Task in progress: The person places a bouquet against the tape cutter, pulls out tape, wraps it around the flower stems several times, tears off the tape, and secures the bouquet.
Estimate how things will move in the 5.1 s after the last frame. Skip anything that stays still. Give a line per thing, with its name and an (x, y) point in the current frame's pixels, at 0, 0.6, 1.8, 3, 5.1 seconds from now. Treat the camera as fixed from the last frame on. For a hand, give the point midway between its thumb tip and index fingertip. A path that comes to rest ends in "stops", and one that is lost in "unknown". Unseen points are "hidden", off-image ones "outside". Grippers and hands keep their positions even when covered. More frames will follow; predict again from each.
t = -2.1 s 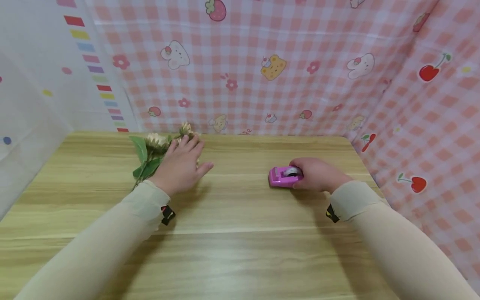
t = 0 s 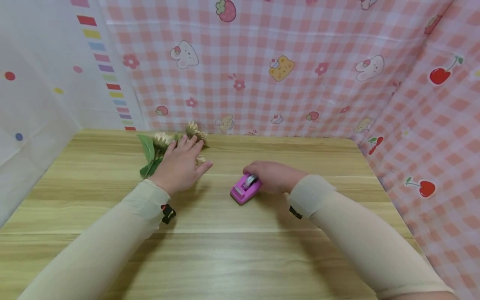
pink tape dispenser: (246, 188) (246, 187) (236, 188) (226, 189) (224, 188)
right hand: (249, 180) (269, 162) (285, 163) (282, 160) (287, 163)

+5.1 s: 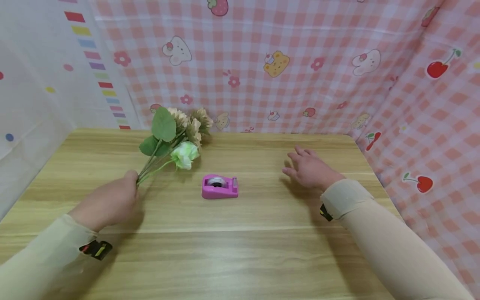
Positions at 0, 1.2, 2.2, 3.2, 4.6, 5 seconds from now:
right hand: (283, 160) (308, 160) (311, 162) (298, 148) (231, 177) (229, 180)

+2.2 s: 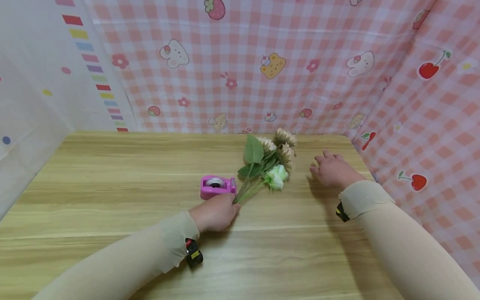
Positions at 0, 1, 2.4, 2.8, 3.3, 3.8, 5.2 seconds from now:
bouquet of artificial flowers: (259, 173) (259, 170) (265, 159) stops
right hand: (308, 162) (295, 149) (229, 178) stops

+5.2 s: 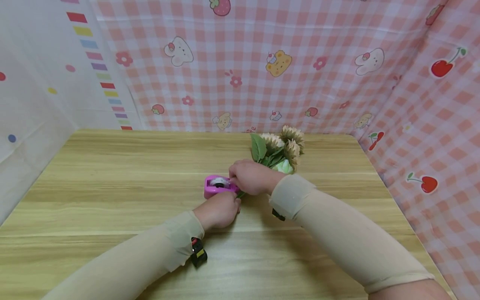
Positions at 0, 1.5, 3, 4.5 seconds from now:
left hand: (238, 203) (237, 204) (242, 192) (241, 196)

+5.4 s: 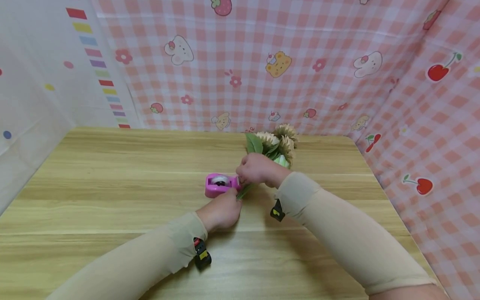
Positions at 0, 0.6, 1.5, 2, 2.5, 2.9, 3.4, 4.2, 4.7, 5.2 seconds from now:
bouquet of artificial flowers: (266, 154) (263, 156) (258, 161) stops
right hand: (239, 173) (245, 181) (245, 183) (245, 186) stops

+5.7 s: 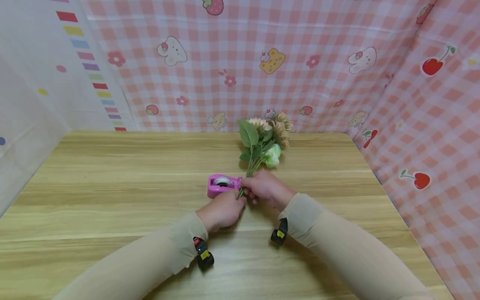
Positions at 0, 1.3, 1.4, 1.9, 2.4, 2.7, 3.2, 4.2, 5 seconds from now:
bouquet of artificial flowers: (256, 159) (257, 159) (257, 159) (258, 152) (260, 151) (259, 150) (260, 152) (263, 148) (265, 145)
left hand: (244, 202) (228, 182) stops
right hand: (242, 188) (239, 183) (239, 183) (239, 179) (240, 177) (241, 175) (241, 174) (238, 175) (241, 172)

